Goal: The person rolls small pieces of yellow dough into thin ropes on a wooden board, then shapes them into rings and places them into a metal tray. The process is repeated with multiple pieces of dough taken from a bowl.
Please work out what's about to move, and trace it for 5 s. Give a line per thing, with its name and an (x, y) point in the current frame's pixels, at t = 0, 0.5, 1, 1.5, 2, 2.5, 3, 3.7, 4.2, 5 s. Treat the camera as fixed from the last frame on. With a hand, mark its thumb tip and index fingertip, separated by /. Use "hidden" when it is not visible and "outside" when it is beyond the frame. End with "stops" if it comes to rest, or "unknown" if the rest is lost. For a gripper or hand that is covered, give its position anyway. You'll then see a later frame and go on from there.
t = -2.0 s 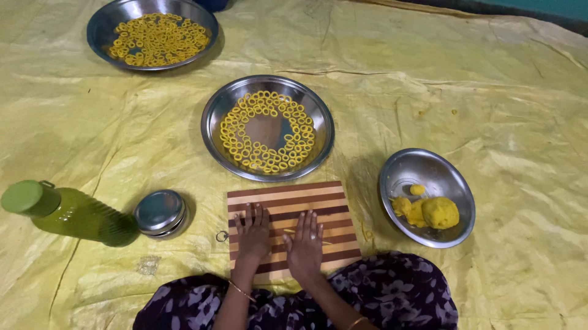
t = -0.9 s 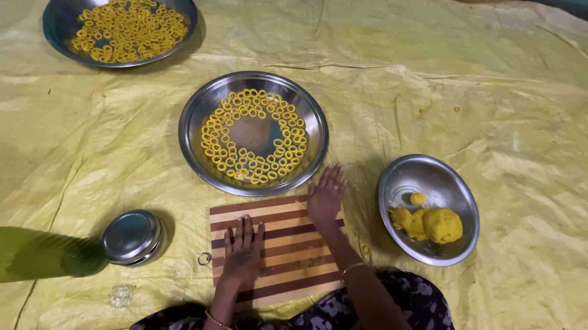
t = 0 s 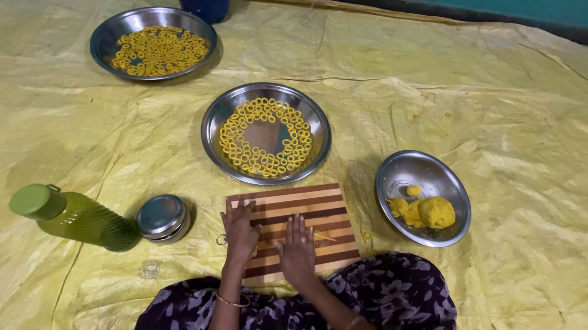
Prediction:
yellow dough rope / ring: (311, 235) (299, 237) (294, 238) (303, 236) (303, 231) (301, 237) (305, 238) (306, 242) (297, 238) (294, 239)
left hand: (259, 227)/(252, 202) (258, 228)/(260, 205) (277, 241)/(279, 229) (294, 252)/(296, 242) (290, 247)/(292, 243) (300, 245)/(299, 239) (302, 246)/(303, 238) (300, 247)/(302, 241) (288, 237)/(291, 239) (291, 240)/(292, 242)
right hand: (273, 238)/(291, 214) (310, 251)/(305, 237) (314, 242)/(314, 241) (317, 236)/(313, 238) (322, 235)/(318, 236) (309, 245)/(306, 245) (311, 242)/(308, 243) (311, 246)/(308, 245) (312, 242)/(311, 237) (310, 249)/(310, 243)

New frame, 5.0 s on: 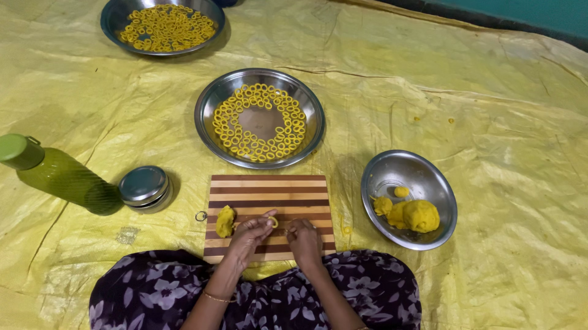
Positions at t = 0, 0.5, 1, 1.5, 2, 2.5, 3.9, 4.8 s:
yellow dough rope / ring: (273, 222) (272, 220) (267, 220) (267, 218) (268, 218) (270, 218) (276, 153) (252, 124)
left hand: (270, 223)/(271, 224) (268, 218)/(267, 225) (264, 212)/(265, 225) (267, 217)/(268, 223) (267, 216)/(268, 221) (262, 210)/(277, 211) (213, 182)/(218, 183) (217, 174)/(223, 172)
right hand: (290, 235)/(290, 229) (289, 234)/(290, 228) (291, 234)/(290, 229) (290, 232)/(291, 228) (290, 232)/(291, 229) (288, 232)/(289, 225) (282, 151)/(277, 150) (263, 129)/(251, 117)

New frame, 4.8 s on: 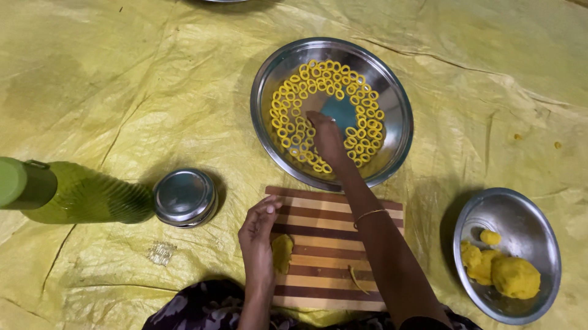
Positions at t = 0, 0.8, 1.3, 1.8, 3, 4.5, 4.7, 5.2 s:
short yellow dough strand / ring: (356, 281) (352, 290) (349, 289) (352, 282) hidden (355, 265) (351, 265) (349, 265)
left hand: (271, 207)/(276, 200) (294, 229)/(302, 226) (338, 288)/(350, 280) (340, 287)/(345, 280) (326, 241)/(326, 230) (326, 245)/(327, 235) (340, 264)/(345, 246) (340, 271)/(341, 267)
right hand: (319, 128)/(306, 110) (358, 308)/(362, 295) (354, 293)/(357, 288) (367, 290)/(365, 283) (344, 236)/(371, 219) (372, 270)/(369, 270) (362, 271)/(364, 269) (366, 266)/(365, 262)

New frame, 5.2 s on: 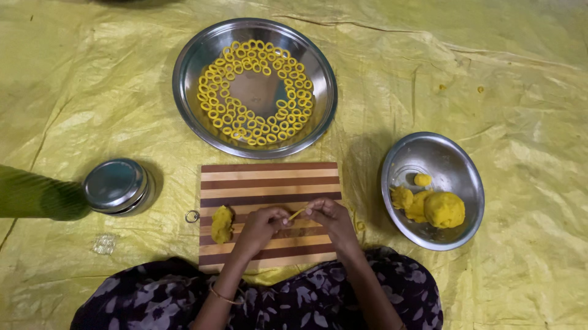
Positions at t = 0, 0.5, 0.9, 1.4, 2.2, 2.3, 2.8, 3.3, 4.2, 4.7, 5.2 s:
short yellow dough strand / ring: (296, 215) (293, 211) (296, 214) (297, 215) (291, 211) (291, 211) (288, 215) (291, 217) (283, 209) (281, 208) (288, 214)
left hand: (288, 221)/(290, 218) (285, 213)/(287, 212) (294, 218)/(294, 212) (293, 222)/(295, 215) (283, 209)/(287, 214) (282, 209)/(287, 213) (285, 215)/(287, 216) (287, 215)/(288, 215) (281, 209)/(282, 208) (274, 202)/(285, 205) (285, 209)/(289, 218)
right hand: (309, 212)/(309, 209) (306, 221)/(302, 214) (299, 222)/(303, 214) (299, 223)/(303, 214) (304, 222)/(299, 215) (300, 224)/(297, 217) (295, 228)/(293, 222) (293, 227)/(292, 222) (294, 226)/(290, 221) (294, 225)/(292, 220) (295, 218)/(289, 207)

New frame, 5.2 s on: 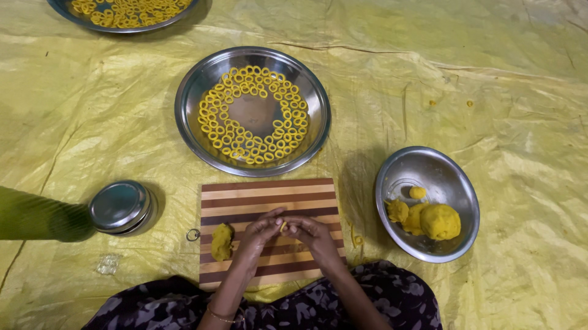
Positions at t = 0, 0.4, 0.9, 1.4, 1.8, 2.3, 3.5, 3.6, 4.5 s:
short yellow dough strand / ring: (284, 225) (289, 225) (259, 118) (241, 109) (240, 105) (240, 108) hidden hidden hidden
oblong yellow dough lump: (221, 241) (221, 241) (221, 241) (221, 241) (221, 241) (221, 241) (280, 260) (282, 272) (277, 271)
left hand: (281, 221)/(285, 230) (263, 213)/(265, 214) (248, 200)/(250, 198) (253, 194)/(255, 189) (255, 194)/(257, 189) (253, 194)/(254, 189) (280, 252)/(285, 238) (287, 259)/(291, 245) (294, 265)/(292, 246)
right hand: (291, 229)/(284, 219) (292, 227)/(290, 222) (258, 119)/(256, 113) (247, 110)/(241, 103) (251, 111)/(237, 101) (249, 106)/(248, 94) (310, 271)/(305, 250) (305, 278)/(299, 257) (294, 275)/(294, 262)

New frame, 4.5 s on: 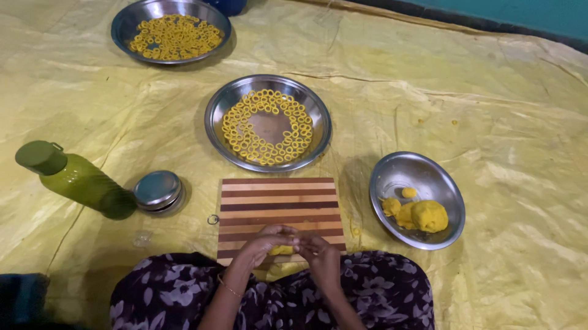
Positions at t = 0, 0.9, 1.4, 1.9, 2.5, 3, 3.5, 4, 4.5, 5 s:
oblong yellow dough lump: (282, 248) (281, 244) (240, 205) (249, 209) stops
small yellow dough piece: hidden hidden (324, 241) (321, 241) (306, 231) (305, 226) hidden hidden hidden (303, 205)
left hand: (296, 243)/(296, 232) (296, 238)/(298, 224) (248, 205)/(242, 200) (249, 221)/(247, 198) (229, 187)/(226, 175) (227, 179)/(227, 175) (231, 172)/(230, 168) (237, 204)/(237, 192) stops
right hand: (296, 247)/(296, 237) (300, 242)/(302, 233) (322, 239)/(324, 232) (325, 240)/(323, 237) (309, 230)/(307, 227) (312, 226)/(318, 224) (286, 197)/(299, 175) (287, 194)/(301, 174) (293, 188)/(308, 170) (303, 177)/(321, 162)

